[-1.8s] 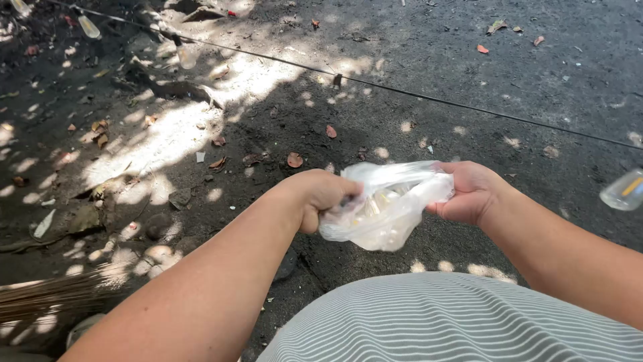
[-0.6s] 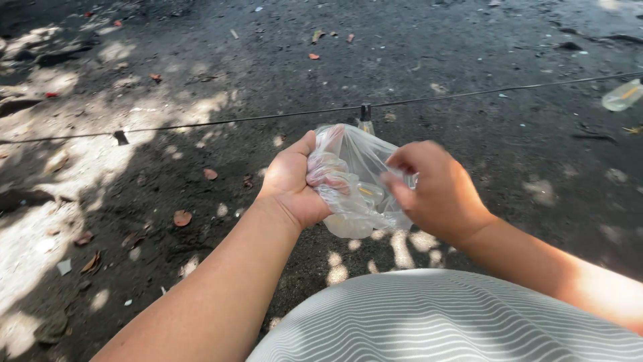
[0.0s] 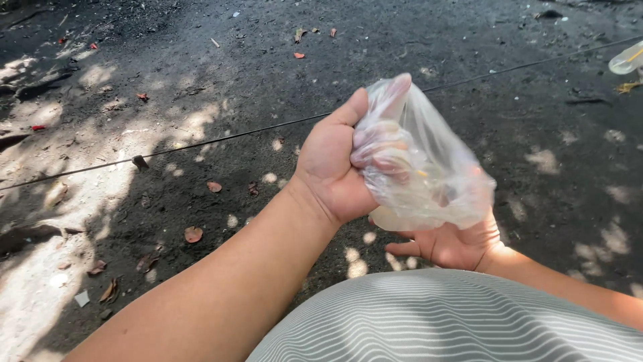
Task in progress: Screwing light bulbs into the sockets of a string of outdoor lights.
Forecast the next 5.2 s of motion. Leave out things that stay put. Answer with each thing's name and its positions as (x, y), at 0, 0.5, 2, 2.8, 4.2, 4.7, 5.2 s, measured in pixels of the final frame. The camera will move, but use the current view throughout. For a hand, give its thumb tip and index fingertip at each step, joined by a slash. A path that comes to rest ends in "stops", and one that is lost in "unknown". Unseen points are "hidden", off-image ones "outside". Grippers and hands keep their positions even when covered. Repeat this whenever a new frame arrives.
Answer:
translucent plastic bag of bulbs: (422, 161) (410, 157) (387, 177) (382, 209) (361, 185) (338, 177) (306, 178)
left hand: (365, 88)/(409, 84) (318, 89)/(350, 89) (323, 84)/(365, 96) (327, 176)/(345, 173) (311, 123)/(350, 122) (296, 117)/(310, 131) (265, 125)/(294, 128)
right hand: (460, 166)/(395, 174) (438, 134)/(380, 146) (477, 112)/(420, 167) (428, 173)/(404, 180) (402, 179)/(403, 187) (347, 195)/(377, 211) (333, 199)/(342, 205)

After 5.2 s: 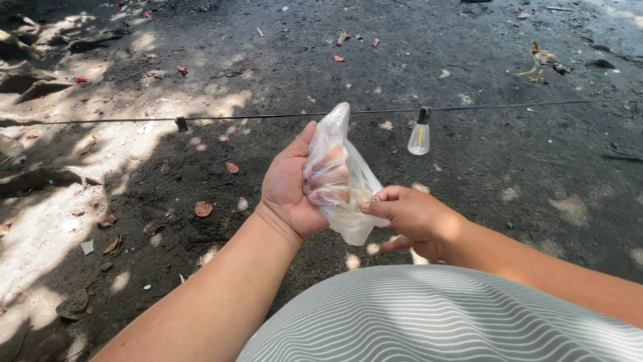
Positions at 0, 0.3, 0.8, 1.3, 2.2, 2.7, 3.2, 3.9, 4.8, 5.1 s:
translucent plastic bag of bulbs: (342, 179) (336, 183) (316, 195) (308, 206) (208, 216) (279, 216) (309, 206) (320, 221) (322, 195) (336, 200)
clear filament light bulb: hidden hidden (352, 172) (313, 161) (251, 180) (301, 172) (342, 166) (331, 156) (339, 134) (349, 137)
black string-light cable with sockets: (181, 122) (181, 122) (181, 122) (181, 122) (181, 122) (258, 138) (297, 130) (310, 135) (326, 103) (338, 104)
left hand: (313, 122)/(342, 128) (291, 129)/(329, 131) (291, 188)/(278, 190) (299, 181)/(303, 182) (144, 144)/(160, 161) (268, 139)/(266, 157) (303, 125)/(301, 146) (316, 129)/(319, 147) (328, 102)/(326, 123) (343, 108)/(327, 128)
right hand: (362, 203)/(369, 211) (370, 175)/(374, 181) (357, 149)/(362, 151) (313, 135)/(315, 138) (252, 185)/(243, 167) (308, 167)/(301, 162) (350, 168)/(343, 164) (333, 162)/(330, 164) (329, 145)/(339, 145) (333, 151)/(354, 147)

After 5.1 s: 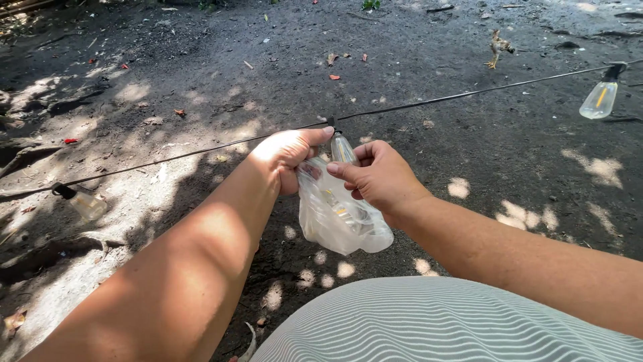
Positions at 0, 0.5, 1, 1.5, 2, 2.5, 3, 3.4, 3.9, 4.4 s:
black string-light cable with sockets: (332, 124) (332, 116) (335, 117) (334, 119) (334, 121) (336, 126) (336, 129) (330, 125) (339, 132) (344, 132)
left hand: (329, 126)/(318, 146) (332, 122)/(336, 138) (335, 123)/(325, 139) (334, 125)/(333, 141) (334, 130)/(333, 133) (337, 135)/(336, 140) (338, 121)/(331, 148) (336, 123)/(336, 147) (342, 129)/(333, 159) (347, 133)/(342, 161)
right hand: (330, 167)/(348, 160) (361, 145)/(338, 157) (371, 149)/(343, 166) (362, 140)/(336, 168) (366, 148)/(340, 176) (349, 151)/(342, 169) (350, 153)/(335, 174) (356, 151)/(344, 168) (336, 166)/(349, 172) (333, 161)/(356, 174)

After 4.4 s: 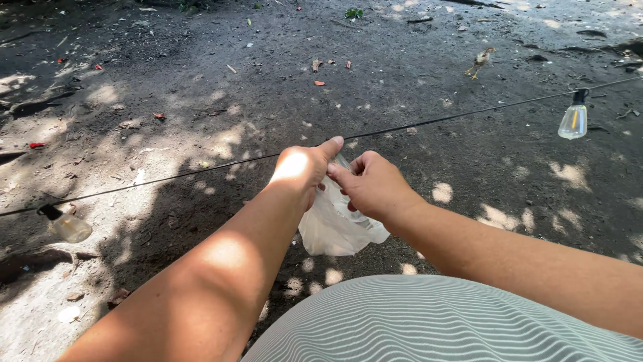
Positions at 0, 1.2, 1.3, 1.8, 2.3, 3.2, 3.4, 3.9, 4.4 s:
translucent plastic bag of bulbs: (336, 221) (330, 224) (329, 218) (329, 229) (332, 222) (353, 232) (371, 231) (443, 203) (441, 190)
clear filament light bulb: (342, 163) (336, 170) (335, 169) (330, 170) (332, 169) (208, 194) stops
black string-light cable with sockets: (340, 139) (323, 142) (322, 141) (320, 142) (321, 142) (319, 133) stops
left hand: (340, 139)/(334, 166) (338, 141)/(328, 161) (336, 140)/(326, 157) (328, 140)/(317, 154) (309, 119)/(322, 161) (352, 179)/(344, 187) (357, 214)/(350, 217) (432, 159)/(435, 172) (424, 148)/(425, 155)
right hand: (327, 166)/(349, 180) (319, 179)/(342, 185) (321, 178)/(339, 188) (327, 173)/(329, 189) (327, 176)/(334, 187) (379, 233)/(382, 239) (428, 196)/(423, 203) (505, 167)/(497, 171) (451, 148)/(462, 129)

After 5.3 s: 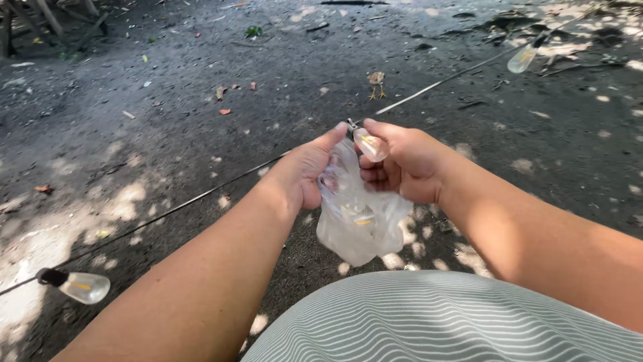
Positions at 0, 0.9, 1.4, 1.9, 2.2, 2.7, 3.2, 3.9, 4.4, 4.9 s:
translucent plastic bag of bulbs: (360, 211) (324, 210) (317, 209) (316, 211) (313, 217) (317, 222) (324, 214) (327, 245) (335, 208) (355, 210)
clear filament light bulb: (371, 145) (165, 150) (128, 153) (166, 156) (126, 161) (94, 166) (145, 166) (105, 157) (96, 152) (95, 157)
black string-light cable with sockets: (352, 125) (287, 120) (283, 119) (287, 123) (287, 124) (290, 130) (300, 133) (274, 137) stops
left hand: (344, 123)/(362, 149) (322, 119)/(332, 129) (315, 119)/(323, 134) (315, 123)/(324, 138) (313, 123)/(322, 138) (313, 128)/(320, 149) (317, 130)/(322, 149) (336, 140)/(352, 148) (318, 122)/(335, 141) (303, 122)/(316, 141)
right hand: (367, 122)/(359, 150) (317, 157)/(335, 165) (323, 152)/(345, 141) (331, 153)/(324, 161) (342, 145)/(315, 162) (335, 137)/(314, 169) (327, 176)/(349, 148) (361, 136)/(346, 154) (350, 209)/(347, 206) (393, 251)/(386, 233)

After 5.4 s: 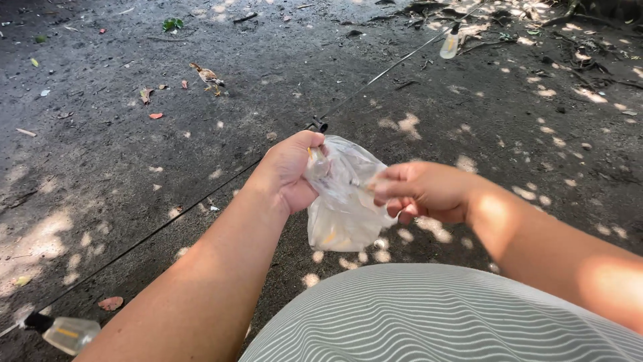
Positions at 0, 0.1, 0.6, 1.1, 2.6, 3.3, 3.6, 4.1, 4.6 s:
translucent plastic bag of bulbs: (346, 199) (346, 197) (371, 226) (342, 201) (362, 188) (359, 191) (350, 195) (358, 189) (347, 198)
clear filament light bulb: (318, 161) (316, 161) (335, 146) hidden (330, 160) (330, 158) (332, 158) stops
clear filament light bulb: (374, 186) (380, 161) (372, 156) (363, 147) (372, 136) (364, 136) (361, 135) (370, 136) (370, 141)
black string-light cable with sockets: (318, 125) (318, 125) (318, 125) (330, 130) (343, 110) (340, 108) (342, 108) (346, 109) (346, 113)
left hand: (323, 135)/(328, 141) (325, 134)/(329, 142) (359, 136)/(362, 135) (324, 129)/(334, 145) (334, 110)/(347, 125) (336, 109)/(344, 126) (338, 110)/(343, 126) (343, 114)/(345, 128) (342, 118)/(345, 134)
right hand: (376, 189)/(368, 192) (385, 153)/(376, 168) (375, 138)/(370, 166) (381, 140)/(365, 150) (369, 145)/(373, 148) (351, 158)/(380, 142) (360, 139)/(369, 152) (359, 154)/(382, 138) (393, 132)/(365, 165)

